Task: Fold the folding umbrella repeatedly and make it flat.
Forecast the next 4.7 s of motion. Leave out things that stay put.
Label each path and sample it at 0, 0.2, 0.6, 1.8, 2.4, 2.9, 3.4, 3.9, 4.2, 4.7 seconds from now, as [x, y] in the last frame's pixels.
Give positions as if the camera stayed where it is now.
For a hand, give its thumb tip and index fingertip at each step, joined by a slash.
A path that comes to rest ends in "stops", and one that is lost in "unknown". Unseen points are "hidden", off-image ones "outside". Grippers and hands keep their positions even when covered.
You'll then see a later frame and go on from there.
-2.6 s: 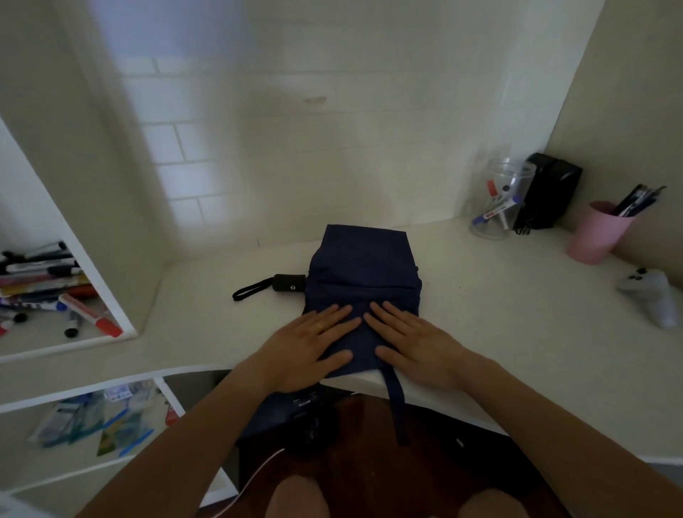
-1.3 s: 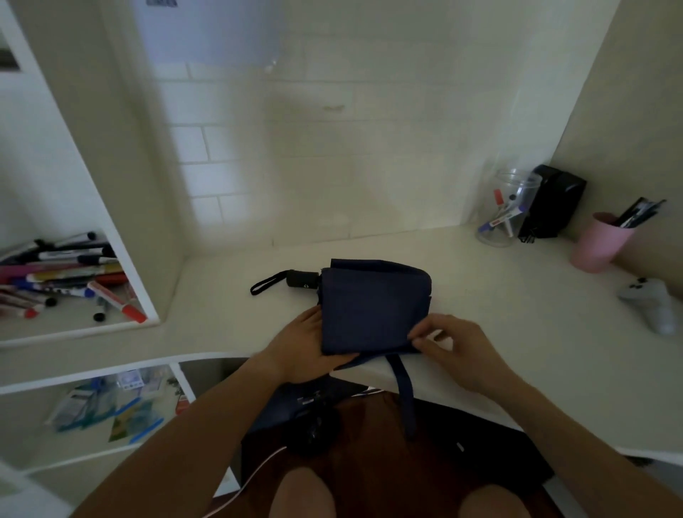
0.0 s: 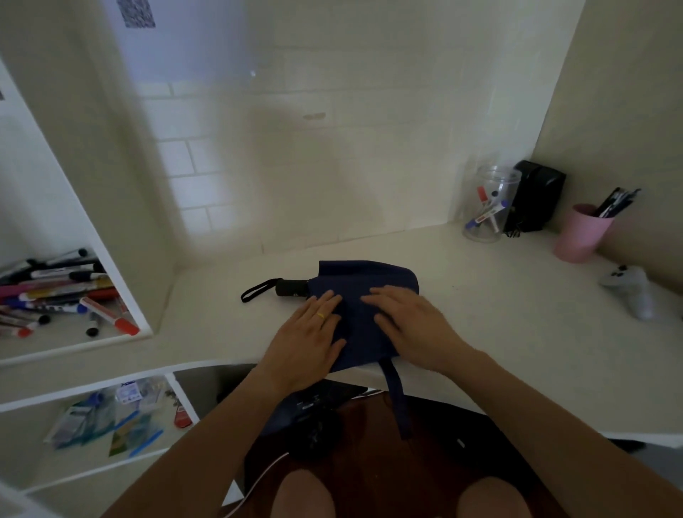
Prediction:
left hand: [343, 339]/[337, 319] [343, 328]/[345, 300] [341, 341]/[335, 314] [348, 338]/[360, 316] [350, 341]/[358, 316] [353, 341]/[356, 314] [319, 293]/[308, 297] [316, 312]/[322, 313] [326, 308]/[326, 316] [333, 322]/[306, 336]
right hand: [377, 315]/[365, 296] [371, 328]/[365, 293] [371, 335]/[366, 300] [364, 270]/[369, 256] [406, 322]/[401, 323] [383, 240]/[389, 222] [404, 303]/[406, 285] [408, 318]/[413, 325] [400, 310]/[405, 325] [407, 313]/[401, 314]

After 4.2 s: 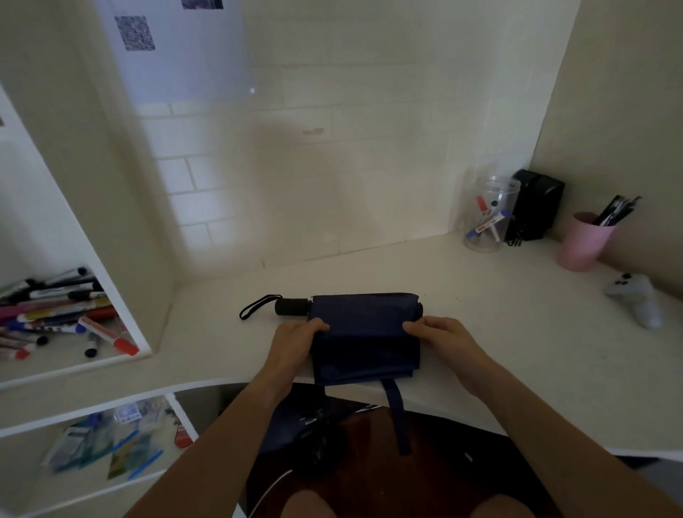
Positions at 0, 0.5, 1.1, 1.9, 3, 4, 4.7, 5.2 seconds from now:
navy blue folding umbrella: [363, 331] [363, 331] [363, 329] [362, 332] [359, 330] [376, 319] [377, 329] [380, 337]
left hand: [328, 323]/[328, 331] [335, 338]/[308, 353] [333, 316]/[320, 338] [336, 337]/[306, 352] [317, 369]/[357, 348] [360, 356]/[383, 337] [359, 320]/[368, 300] [364, 324]/[370, 316]
right hand: [403, 324]/[409, 340] [410, 327]/[404, 328] [409, 320]/[397, 329] [411, 357]/[411, 362] [376, 392]/[364, 350] [406, 319]/[401, 300] [414, 328]/[404, 309] [413, 334]/[403, 314]

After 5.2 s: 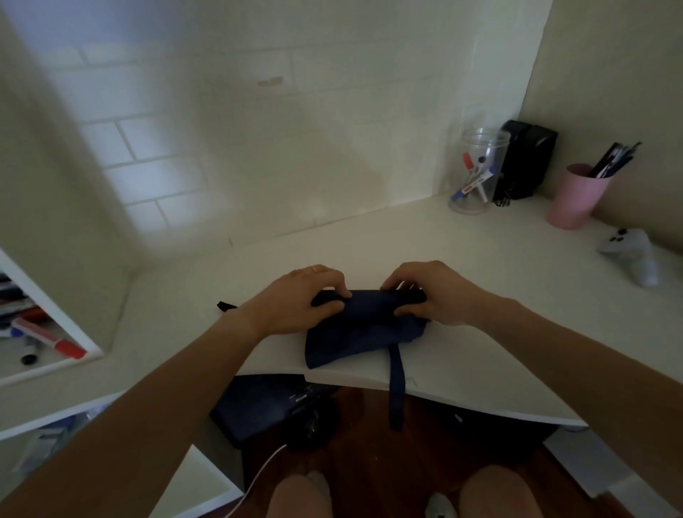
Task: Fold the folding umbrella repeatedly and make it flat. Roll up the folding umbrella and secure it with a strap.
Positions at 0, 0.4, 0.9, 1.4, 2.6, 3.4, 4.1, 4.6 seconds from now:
navy blue folding umbrella: [361, 317] [363, 320] [364, 321] [367, 326] [378, 325] [399, 336] [404, 330] [394, 245]
left hand: [342, 305]/[348, 295] [341, 322]/[346, 296] [344, 319]/[347, 297] [348, 327]/[353, 300] [366, 339]/[357, 313] [394, 353]/[385, 333] [408, 354]/[397, 312] [418, 189]/[420, 229]
right hand: [396, 311]/[385, 290] [404, 312]/[392, 301] [427, 347]/[420, 342] [431, 360]/[433, 363] [450, 417]/[435, 382] [429, 322]/[433, 313] [434, 334]/[437, 318] [426, 310]/[450, 253]

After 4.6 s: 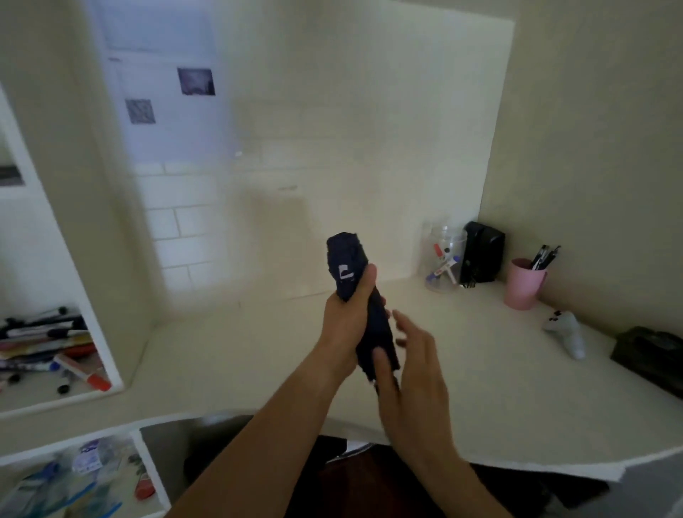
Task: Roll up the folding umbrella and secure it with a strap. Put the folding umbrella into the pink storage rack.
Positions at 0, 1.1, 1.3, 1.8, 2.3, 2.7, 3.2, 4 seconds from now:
navy blue folding umbrella: [363, 307] [363, 307] [373, 303] [393, 295] [445, 326] [662, 444] outside outside
left hand: [378, 271]/[381, 297] [392, 256]/[381, 268] [397, 253]/[385, 268] [422, 325]/[418, 336] [463, 378]/[445, 372] [569, 422]/[611, 388] outside outside
right hand: [378, 349]/[395, 312] [399, 352]/[371, 353] [431, 344]/[409, 359] [417, 261]/[437, 235] [456, 263]/[479, 237] outside/[664, 438] outside outside

